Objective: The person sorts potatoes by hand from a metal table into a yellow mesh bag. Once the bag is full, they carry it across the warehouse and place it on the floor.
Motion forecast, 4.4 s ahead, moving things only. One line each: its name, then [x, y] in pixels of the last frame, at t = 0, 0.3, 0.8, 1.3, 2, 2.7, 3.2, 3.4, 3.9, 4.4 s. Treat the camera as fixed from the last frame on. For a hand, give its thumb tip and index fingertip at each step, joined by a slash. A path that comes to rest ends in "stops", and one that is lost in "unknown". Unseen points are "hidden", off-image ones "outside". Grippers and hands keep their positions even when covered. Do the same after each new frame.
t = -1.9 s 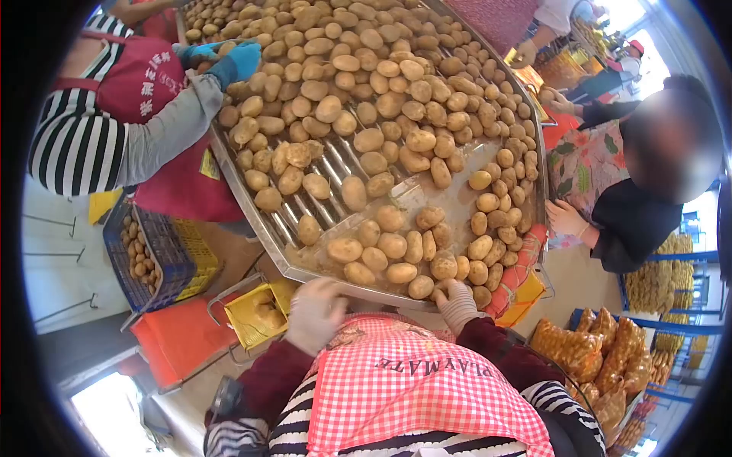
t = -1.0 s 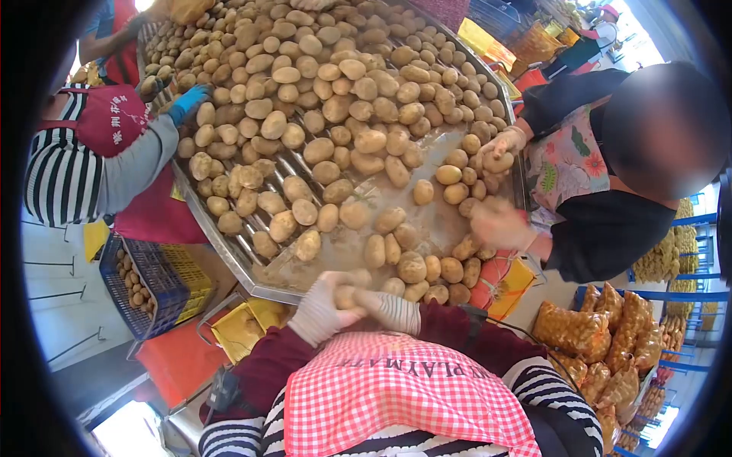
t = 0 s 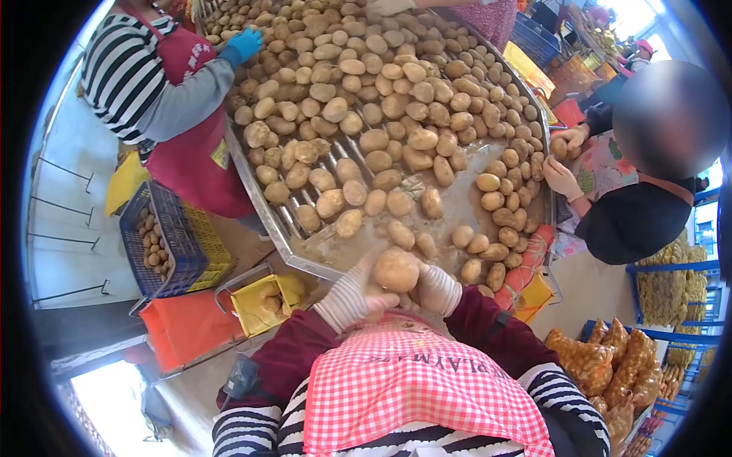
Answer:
round potato: [396, 271] [356, 295] hidden hidden hidden hidden hidden hidden hidden hidden
oval potato: hidden hidden [425, 281] [419, 276] [353, 309] [294, 335] hidden hidden hidden hidden
oval potato: hidden hidden [392, 261] [392, 260] [340, 286] [294, 308] hidden hidden hidden hidden
plump potato: hidden hidden hidden hidden [458, 273] [402, 269] [307, 307] [260, 305] [260, 305] hidden
left hand: [391, 292]/[383, 249] [358, 309]/[348, 273] [242, 314]/[249, 316] [384, 265]/[389, 265] [388, 289]/[385, 280] [277, 305]/[295, 304] [246, 345]/[237, 341] [252, 347]/[241, 339] [256, 348]/[242, 339] [251, 350]/[246, 347]
right hand: [414, 253]/[386, 266] [360, 286]/[359, 287] [436, 308]/[435, 303] [416, 280]/[413, 265] [469, 255]/[447, 265] [398, 256]/[384, 264] [296, 291]/[295, 303] [292, 311]/[297, 305] [302, 319]/[308, 308] [283, 298]/[302, 295]

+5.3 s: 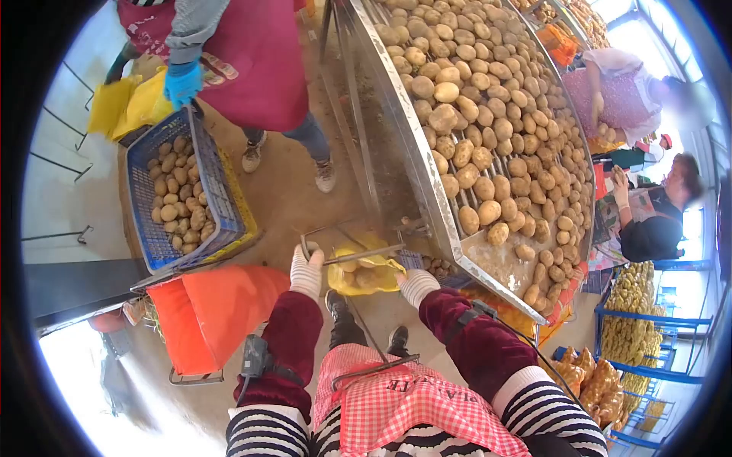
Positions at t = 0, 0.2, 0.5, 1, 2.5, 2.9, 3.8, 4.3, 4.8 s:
yellow mesh bag: [364, 270] [370, 283] [420, 320] [492, 408] [612, 310] [625, 266] [599, 243] stops
metal wire bag stand: [357, 291] [356, 290] [304, 282] stops
left hand: [319, 252]/[315, 247] [336, 265]/[327, 253] [395, 311]/[382, 303] [499, 398]/[490, 397] [621, 300]/[618, 302] [631, 254]/[629, 256] [605, 231]/[603, 232] [609, 264]/[607, 266] [619, 278]/[615, 281]
right hand: [396, 272]/[406, 279] [398, 299]/[409, 306] [451, 340]/[451, 350] [504, 428]/[490, 435] [621, 322]/[616, 327] [637, 273]/[633, 277] [609, 233]/[607, 237] [613, 253]/[611, 255] [611, 256]/[609, 256]

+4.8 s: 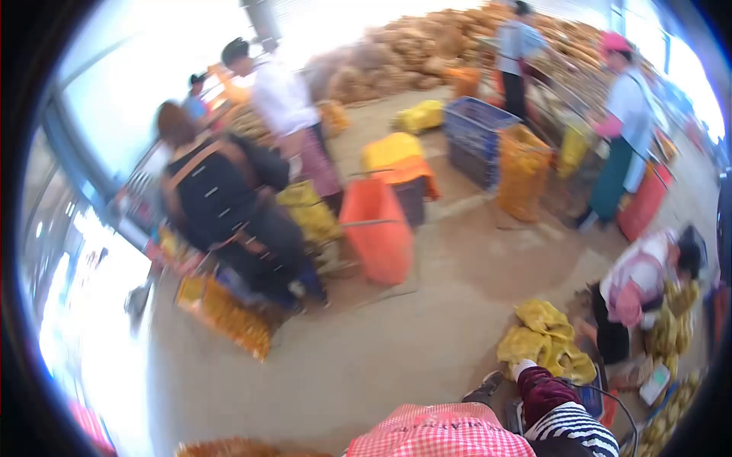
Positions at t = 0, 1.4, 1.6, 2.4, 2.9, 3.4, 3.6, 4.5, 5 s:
left hand: [378, 389]/[374, 392] [159, 406]/[163, 413] [140, 368]/[143, 373] [147, 331]/[148, 332] [160, 252]/[164, 253] [175, 231]/[178, 224] [176, 229]/[179, 223] [175, 223]/[178, 218] [181, 225]/[186, 220]
right hand: [513, 372]/[514, 371] [186, 352]/[194, 352] [170, 325]/[175, 326] [161, 289]/[167, 292] [160, 277]/[164, 281] [171, 245]/[174, 245] [180, 229]/[182, 227] [183, 272]/[187, 277] [178, 259]/[183, 256]

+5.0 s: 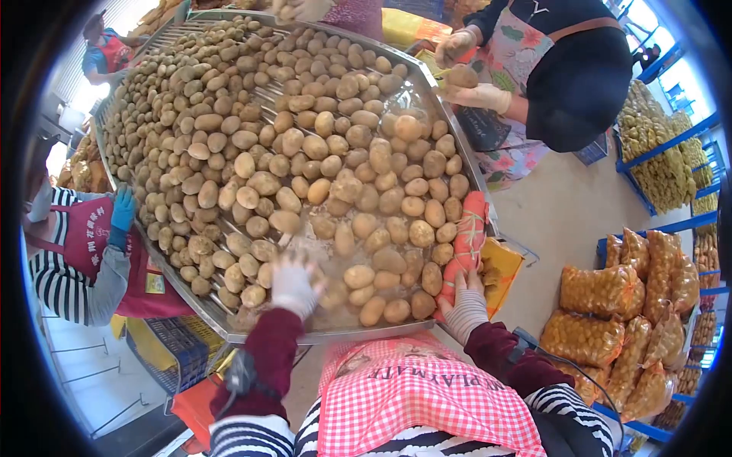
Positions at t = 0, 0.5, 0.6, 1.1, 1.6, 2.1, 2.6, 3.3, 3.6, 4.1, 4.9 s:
small brown potato: hidden hidden hidden [396, 312] [367, 323] [380, 369] hidden hidden hidden hidden hidden
left hand: [320, 277]/[314, 255] [275, 298]/[264, 280] [265, 299]/[254, 283] [303, 300]/[297, 283] [307, 300]/[301, 284] [360, 372]/[366, 364] [386, 344]/[398, 326] [289, 328]/[279, 303] [289, 329]/[280, 301] [301, 331]/[288, 299] [235, 313]/[226, 296]
right hand: [441, 298]/[457, 266] [339, 241]/[334, 207] [344, 265]/[334, 231] [378, 283]/[370, 258] [360, 309]/[351, 317] [374, 356]/[364, 345] [376, 342]/[374, 334] [388, 311]/[395, 304] [331, 281]/[337, 264] [308, 305]/[296, 310] [393, 340]/[397, 333]

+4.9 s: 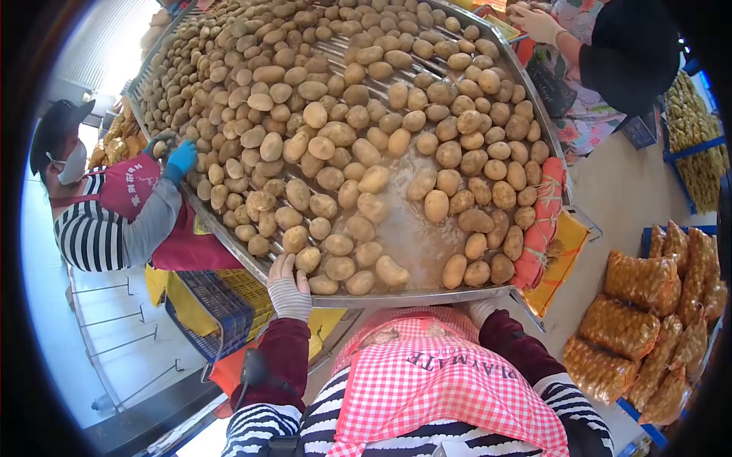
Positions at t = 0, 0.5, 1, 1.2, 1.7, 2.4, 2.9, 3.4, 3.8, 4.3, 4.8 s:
large potato: hidden [409, 268] [377, 287] [358, 289] [333, 308] [335, 327] hidden hidden hidden hidden hidden
round potato: hidden [431, 209] [431, 209] [431, 209] [354, 291] hidden hidden hidden hidden hidden hidden
pale yellow potato: hidden hidden hidden hidden hidden [347, 302] [367, 287] [363, 299] [330, 277] [319, 292] [285, 357]
left hand: [301, 274]/[291, 255] [376, 283]/[367, 255] [373, 278]/[390, 276] [326, 271]/[361, 267] [348, 326]/[326, 287] [331, 337]/[327, 314] [321, 284]/[311, 265] [371, 269]/[383, 266] [340, 271]/[332, 256] [336, 282]/[343, 271] [293, 329]/[309, 329]
right hand: [458, 307]/[461, 300] [425, 275]/[431, 263] [367, 286]/[361, 254] [423, 229]/[432, 201] [358, 266]/[347, 287] [325, 322]/[333, 328] [388, 286]/[391, 283] [358, 268]/[354, 250] [350, 258]/[336, 263] [333, 287]/[332, 296] [327, 281]/[331, 274]

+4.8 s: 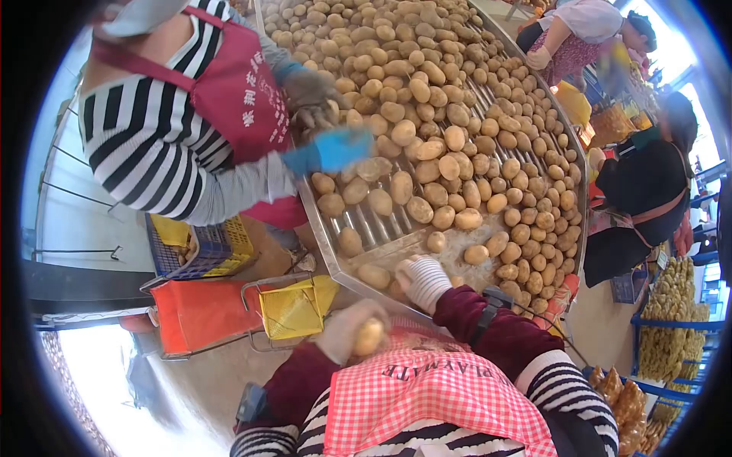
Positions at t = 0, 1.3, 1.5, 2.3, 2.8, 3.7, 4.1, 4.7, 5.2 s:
small oval potato: hidden hidden hidden hidden hidden [465, 292] [450, 295] [406, 302] [433, 323]
oblong potato: hidden hidden hidden hidden hidden hidden hidden [467, 228] [436, 291]
left hand: [371, 309]/[379, 315] [412, 293]/[417, 267] [455, 332]/[471, 315] [512, 287]/[524, 266] [435, 271]/[437, 249] [465, 278]/[462, 281] [456, 273]/[453, 267] [404, 272]/[417, 274] [440, 297]/[447, 300]
right hand: [398, 278]/[400, 274] [436, 353]/[434, 348] [511, 345]/[507, 341] [533, 331]/[530, 330] [525, 232]/[539, 214] [501, 245]/[499, 231] [469, 247]/[463, 236] [473, 224]/[467, 219] [443, 306]/[440, 288]

